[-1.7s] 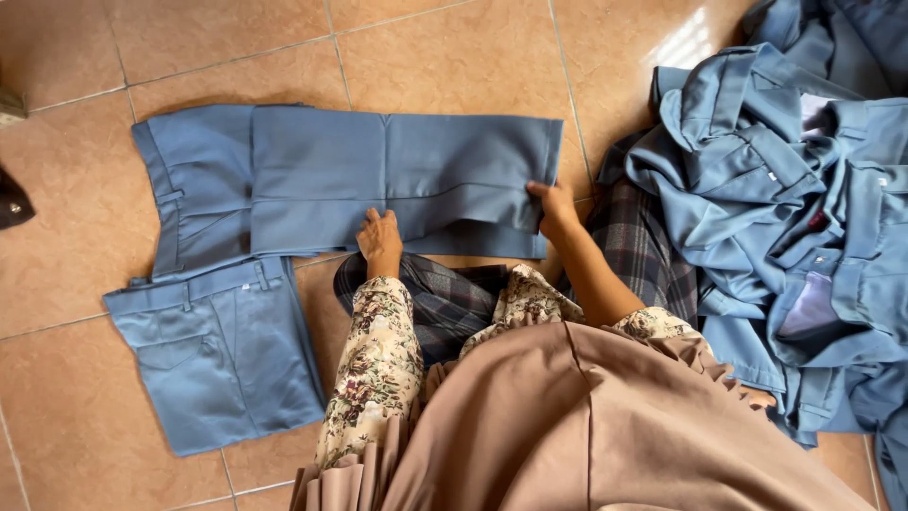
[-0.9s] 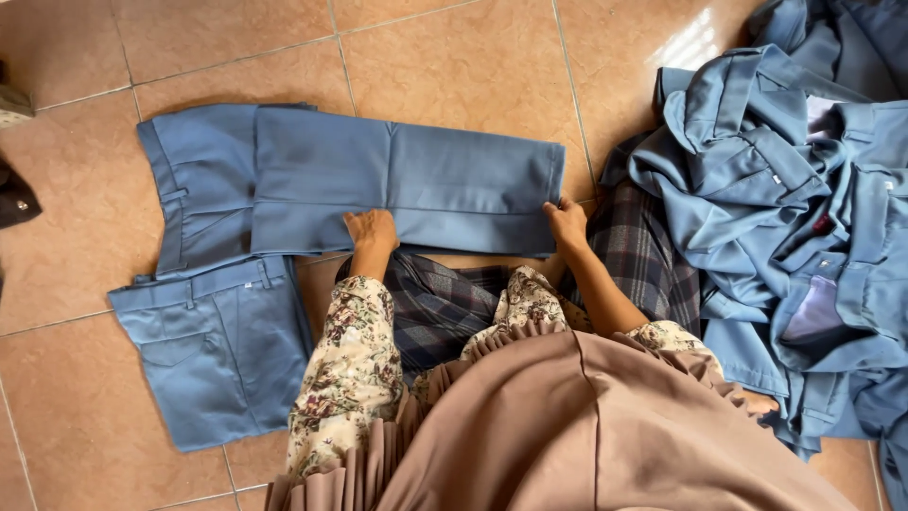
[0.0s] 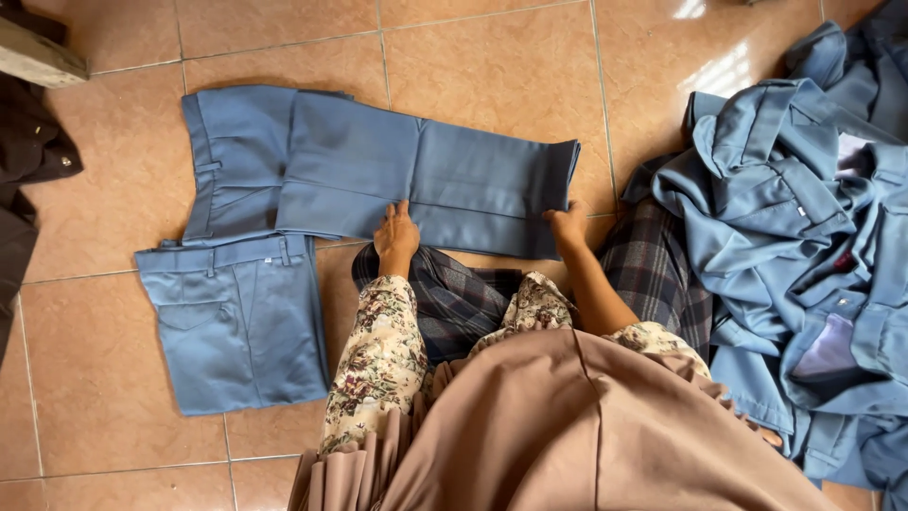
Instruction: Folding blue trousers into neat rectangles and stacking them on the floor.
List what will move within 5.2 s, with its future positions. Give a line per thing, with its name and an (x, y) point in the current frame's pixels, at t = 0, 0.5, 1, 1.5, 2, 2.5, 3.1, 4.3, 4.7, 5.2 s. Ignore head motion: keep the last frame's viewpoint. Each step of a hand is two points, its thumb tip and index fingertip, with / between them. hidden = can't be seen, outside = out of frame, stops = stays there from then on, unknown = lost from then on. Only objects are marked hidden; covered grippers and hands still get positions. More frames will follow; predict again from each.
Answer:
blue trousers: (372, 173) (463, 172) (386, 179) (363, 181) (442, 157) (474, 163) (477, 159) (461, 145) (474, 168) (481, 201)
left hand: (411, 223)/(404, 204) (525, 240)/(527, 209) (434, 204)/(444, 190) (384, 221)/(354, 207) (475, 219)/(461, 201) (548, 271)/(532, 267) (404, 198)/(384, 190) (492, 144)/(479, 127) (469, 226)/(459, 246) (470, 243)/(453, 242)
right hand: (545, 212)/(560, 203) (701, 147)/(718, 114) (459, 167)/(475, 123) (522, 209)/(543, 192) (585, 160)/(597, 141) (460, 171)/(463, 132) (491, 265)/(505, 221) (494, 219)/(498, 219) (509, 222)/(509, 229) (579, 173)/(582, 176)

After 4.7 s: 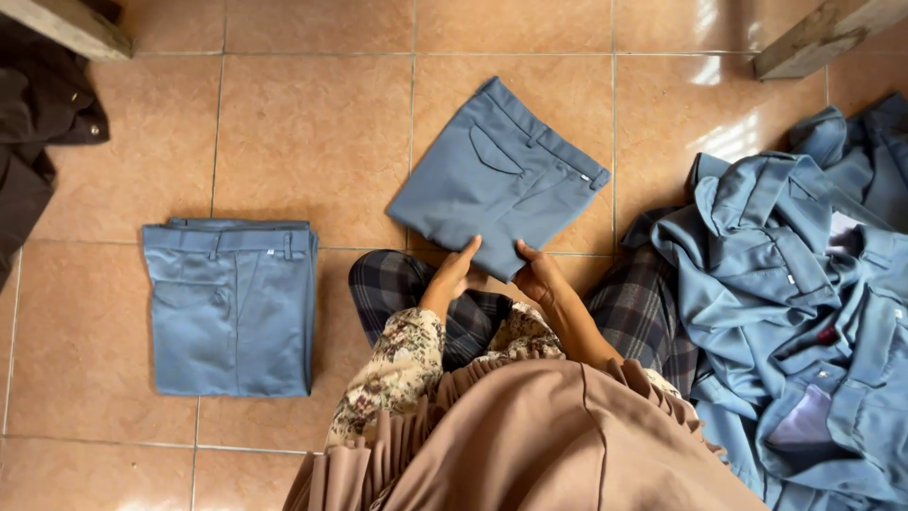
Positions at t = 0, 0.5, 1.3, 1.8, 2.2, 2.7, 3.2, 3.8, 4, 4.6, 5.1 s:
blue trousers: (497, 180) (497, 214) (206, 306) (251, 321) (211, 316) stops
blue trousers: (833, 433) (833, 433) (833, 433) (833, 433) (833, 433) (833, 433) (833, 433) (833, 433) (833, 433) (833, 433) (849, 469)
left hand: (483, 235)/(468, 254) (483, 250)/(465, 248) (234, 378)/(211, 377) (282, 391)/(266, 393) (237, 407)/(197, 416) (252, 334)/(202, 330) (305, 252)/(263, 231) (436, 191)/(420, 157) (493, 192)/(485, 154) (706, 287)/(747, 259) (743, 322)/(793, 306)
right hand: (522, 238)/(519, 245) (593, 205)/(594, 208) (260, 214)/(283, 179) (312, 263)/(324, 231) (282, 266)/(255, 236) (273, 297)/(234, 279) (343, 236)/(314, 205) (470, 192)/(472, 151) (525, 195)/(539, 154) (753, 301)/(803, 291) (815, 409)/(865, 393)

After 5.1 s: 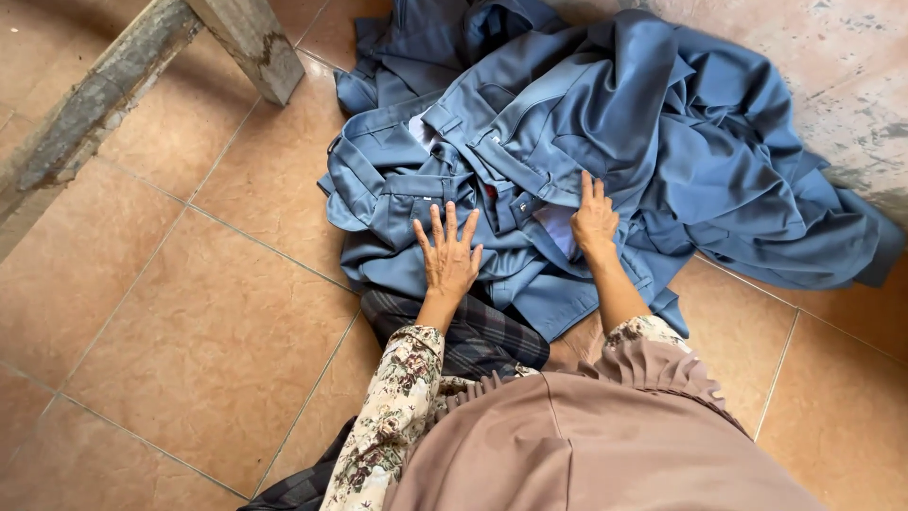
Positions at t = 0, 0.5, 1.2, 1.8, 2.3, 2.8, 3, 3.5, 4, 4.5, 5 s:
blue trousers: (624, 227) (596, 237) (577, 296) (571, 334) (552, 343) (410, 408) (399, 410) (332, 397) (326, 386) (319, 410) (279, 452)
left hand: (480, 247)/(475, 211) (472, 215)/(440, 190) (503, 388)/(508, 358) (450, 439)/(456, 434) (449, 427)/(454, 411) (326, 359)/(312, 355) (307, 356)/(298, 343) (150, 369)/(124, 355) (115, 404)/(92, 390) (81, 460)/(52, 432) outside
right hand: (585, 210)/(581, 172) (494, 337)/(466, 303) (546, 211)/(529, 197) (542, 286)/(539, 264) (516, 235)/(522, 229) (322, 331)/(301, 312) (307, 340)/(285, 330) (444, 287)/(415, 288) (438, 358)/(424, 354) (435, 322)/(435, 309) (439, 339)/(435, 324)

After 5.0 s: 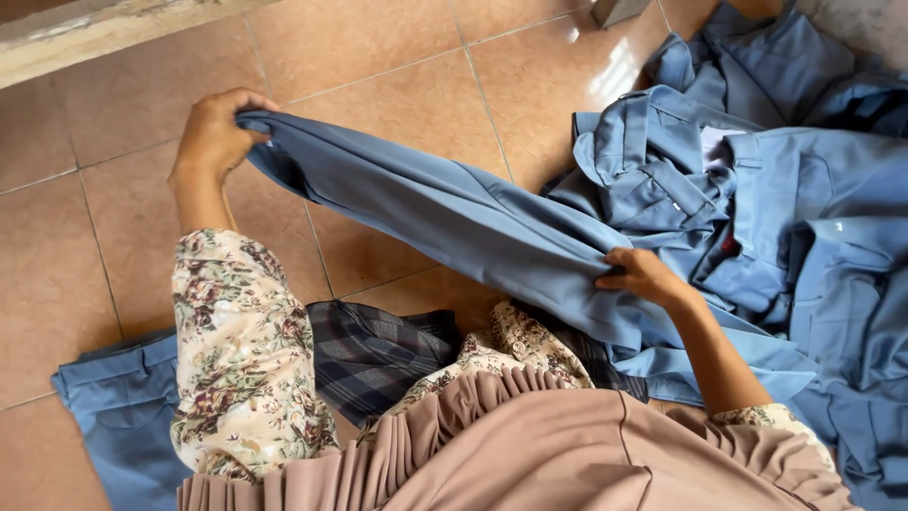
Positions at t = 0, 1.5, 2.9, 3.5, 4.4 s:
blue trousers: (504, 241) (542, 191) (569, 197) (528, 192) (404, 214)
left hand: (263, 142)/(274, 112) (453, 288)/(458, 287) (401, 238)/(394, 224) (336, 202)/(330, 216) (223, 250)/(237, 270)
right hand: (606, 283)/(611, 271) (394, 275)/(409, 230) (459, 303)/(458, 262) (411, 276)/(409, 228) (454, 274)/(433, 253)

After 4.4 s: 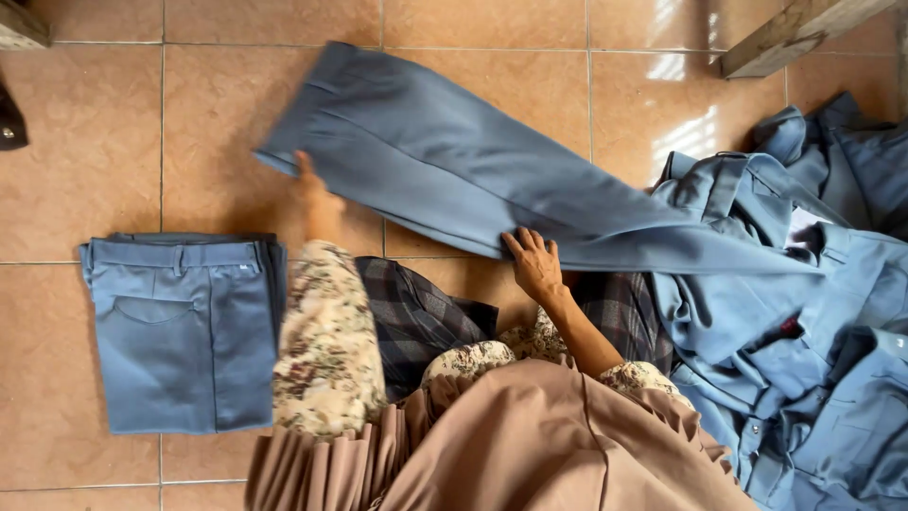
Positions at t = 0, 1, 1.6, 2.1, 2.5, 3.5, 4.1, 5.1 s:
blue trousers: (490, 185) (417, 171) (364, 124) (400, 163) (402, 166) (411, 161) (405, 181) (445, 182)
left hand: (300, 153)/(301, 178) (379, 189)/(397, 200) (191, 101)/(231, 92) (293, 218)/(277, 231) (418, 228)/(423, 222) (429, 218)/(427, 210) (422, 247)/(423, 237) (578, 298)/(576, 287)
right hand: (516, 263)/(504, 234) (480, 249)/(476, 237) (594, 150)/(595, 142) (585, 260)/(570, 254) (580, 236)/(587, 219) (585, 232)/(601, 215) (561, 228)/(584, 225) (572, 180)/(592, 146)

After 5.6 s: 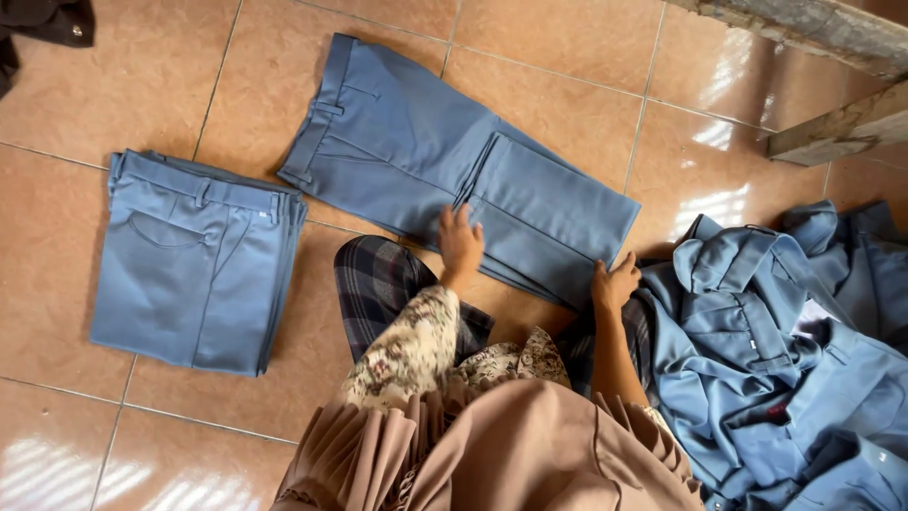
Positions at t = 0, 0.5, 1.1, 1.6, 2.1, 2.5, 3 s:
blue trousers: (457, 177) (464, 173) (492, 184) (500, 192) (491, 208) (425, 165) (498, 185)
left hand: (483, 229)/(477, 210) (458, 238)/(459, 205) (547, 300)/(546, 277) (431, 208)/(406, 187) (437, 226)/(415, 216) (479, 156)/(444, 135) (452, 239)/(432, 240)
right hand: (597, 258)/(632, 250) (595, 262)/(617, 261) (487, 195)/(508, 152) (479, 279)/(507, 237) (492, 293)/(512, 239) (468, 271)/(466, 261) (509, 266)/(512, 255)

